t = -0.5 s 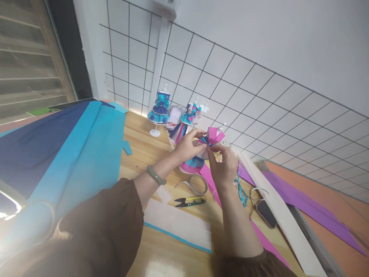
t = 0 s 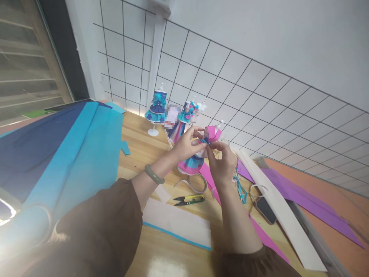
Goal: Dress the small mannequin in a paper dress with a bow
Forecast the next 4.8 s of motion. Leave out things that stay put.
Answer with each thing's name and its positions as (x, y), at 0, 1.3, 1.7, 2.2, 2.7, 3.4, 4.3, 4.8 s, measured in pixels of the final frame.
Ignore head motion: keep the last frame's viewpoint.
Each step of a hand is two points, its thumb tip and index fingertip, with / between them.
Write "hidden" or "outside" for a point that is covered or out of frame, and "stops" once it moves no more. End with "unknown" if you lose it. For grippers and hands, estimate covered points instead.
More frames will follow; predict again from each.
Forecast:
small mannequin in pink, white and blue paper dress: (201, 154) (203, 155) (204, 154) (203, 155) (204, 153) (208, 153) stops
blue pleated paper bow: (206, 142) (208, 143) (209, 143) (208, 143) (210, 142) stops
left hand: (206, 145)/(205, 131) (207, 146)/(209, 131) (206, 146)/(209, 133) (210, 146)/(207, 128) (210, 144)/(206, 127) (214, 147)/(210, 124) stops
right hand: (210, 148)/(211, 146) (211, 148)/(214, 145) (211, 148)/(216, 142) (209, 146)/(214, 139) (208, 144)/(216, 139) (207, 145)/(214, 138) stops

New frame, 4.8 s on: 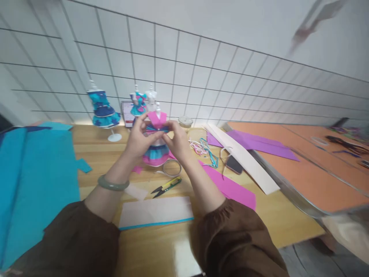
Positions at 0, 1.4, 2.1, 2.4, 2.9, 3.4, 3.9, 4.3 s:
small mannequin in pink, white and blue paper dress: (157, 142) (149, 143) (149, 144) (149, 143) (149, 142) (150, 141) (152, 140) (153, 136)
blue pleated paper bow: (157, 129) (152, 131) (153, 132) (152, 132) (152, 131) (154, 132) (164, 130) (165, 125)
left hand: (163, 133)/(153, 113) (152, 126)/(149, 114) (152, 127)/(151, 115) (149, 125)/(149, 114) (135, 119)/(141, 111) (123, 114)/(131, 111) (116, 109)/(125, 106) (144, 122)/(142, 116)
right hand: (161, 133)/(162, 125) (161, 131)/(164, 129) (159, 134)/(163, 129) (158, 134)/(163, 129) (159, 135)/(165, 125) (165, 109)/(167, 108) (156, 103)/(161, 107) (161, 98)/(166, 98)

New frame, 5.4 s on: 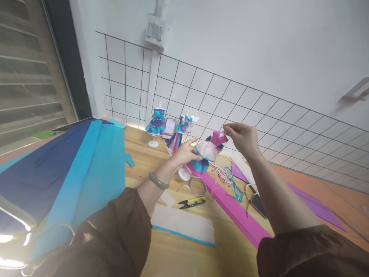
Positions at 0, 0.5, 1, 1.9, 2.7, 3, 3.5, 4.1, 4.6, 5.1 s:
small mannequin in pink, white and blue paper dress: (206, 153) (206, 152) (198, 154) (195, 154) (196, 154) (196, 154) (200, 154) (200, 155) (197, 157) (194, 157)
blue pleated paper bow: (219, 147) (209, 138) (200, 140) (206, 146) (207, 146) (207, 147) (207, 147) (207, 148) hidden hidden
left hand: (204, 159)/(198, 140) (188, 146)/(185, 130) (175, 126)/(176, 127) (185, 145)/(186, 138) (187, 144)/(187, 136) (189, 143)/(191, 137) (196, 148)/(204, 142) (196, 147)/(203, 141) (195, 140)/(196, 132) (197, 138)/(194, 129)
right hand: (225, 127)/(224, 128) (226, 127)/(224, 127) (211, 129)/(210, 129) (207, 131)/(206, 127) (209, 130)/(206, 129) (209, 130)/(206, 130) (209, 130)/(207, 130) (209, 130)/(207, 130) (207, 130)/(206, 132) (205, 129)/(206, 131)

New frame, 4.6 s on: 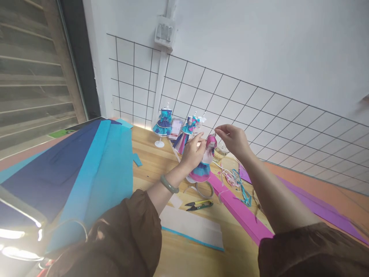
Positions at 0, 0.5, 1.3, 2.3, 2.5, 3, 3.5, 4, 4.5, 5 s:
blue pleated paper bow: hidden hidden (205, 148) (206, 148) (208, 149) (221, 154) (210, 149) stops
left hand: (204, 141)/(205, 133) (207, 139)/(203, 130) (209, 149)/(203, 129) (190, 131)/(185, 126) (191, 134)/(186, 128) (195, 139)/(190, 134) (195, 140)/(191, 135) (191, 144)/(188, 139) (177, 175)/(178, 170) (178, 178)/(177, 179)
right hand: (217, 131)/(216, 133) (215, 130)/(215, 133) (212, 129)/(213, 132) (214, 129)/(215, 132) (215, 129)/(215, 131) (229, 138)/(225, 134) (220, 134)/(218, 142) (225, 140)/(222, 139) (227, 182)/(223, 179) (216, 187)/(211, 188)

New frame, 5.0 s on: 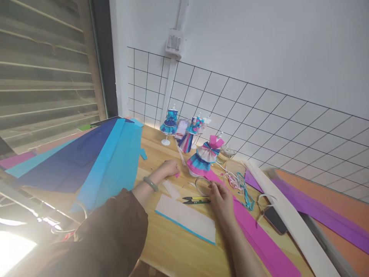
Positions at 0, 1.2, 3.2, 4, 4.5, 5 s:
small mannequin in pink, white and blue paper dress: (206, 155) (206, 155) (181, 139) stops
blue pleated paper bow: (211, 148) (211, 148) (183, 131) stops
small pink paper scrap: (177, 175) (192, 192) (191, 189) (189, 185) (188, 181) (188, 180)
left hand: (178, 173)/(177, 173) (193, 192)/(193, 186) (190, 187)/(194, 186) (188, 183)/(192, 183) (186, 178)/(189, 178) (185, 178)/(187, 173)
right hand: (212, 184)/(208, 185) (196, 192)/(195, 185) (183, 118)/(186, 121) (182, 117)/(184, 121) (183, 117)/(185, 120) (185, 116)/(186, 118)

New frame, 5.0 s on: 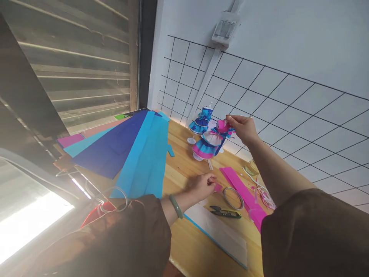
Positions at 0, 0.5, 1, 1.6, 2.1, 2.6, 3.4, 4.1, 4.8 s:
small pink paper scrap: (218, 187) (210, 178) (205, 181) stops
small turquoise paper piece: (171, 150) (171, 150) (171, 150) (172, 150) (180, 153) (226, 195) (229, 192) (218, 182) (207, 166)
left hand: (215, 185)/(217, 179) (210, 179)/(212, 172) (194, 168)/(195, 166) (180, 160)/(180, 158) (183, 161)/(184, 159) (225, 197)/(227, 185) (222, 188)/(220, 175) (221, 185)/(218, 183) (209, 168)/(207, 166)
right hand: (227, 118)/(225, 119) (236, 124)/(237, 119) (250, 185)/(245, 180) (239, 200)/(233, 195) (236, 201)/(229, 196) (233, 203)/(235, 189) (232, 201)/(233, 192) (233, 201)/(231, 194) (208, 208)/(203, 199)

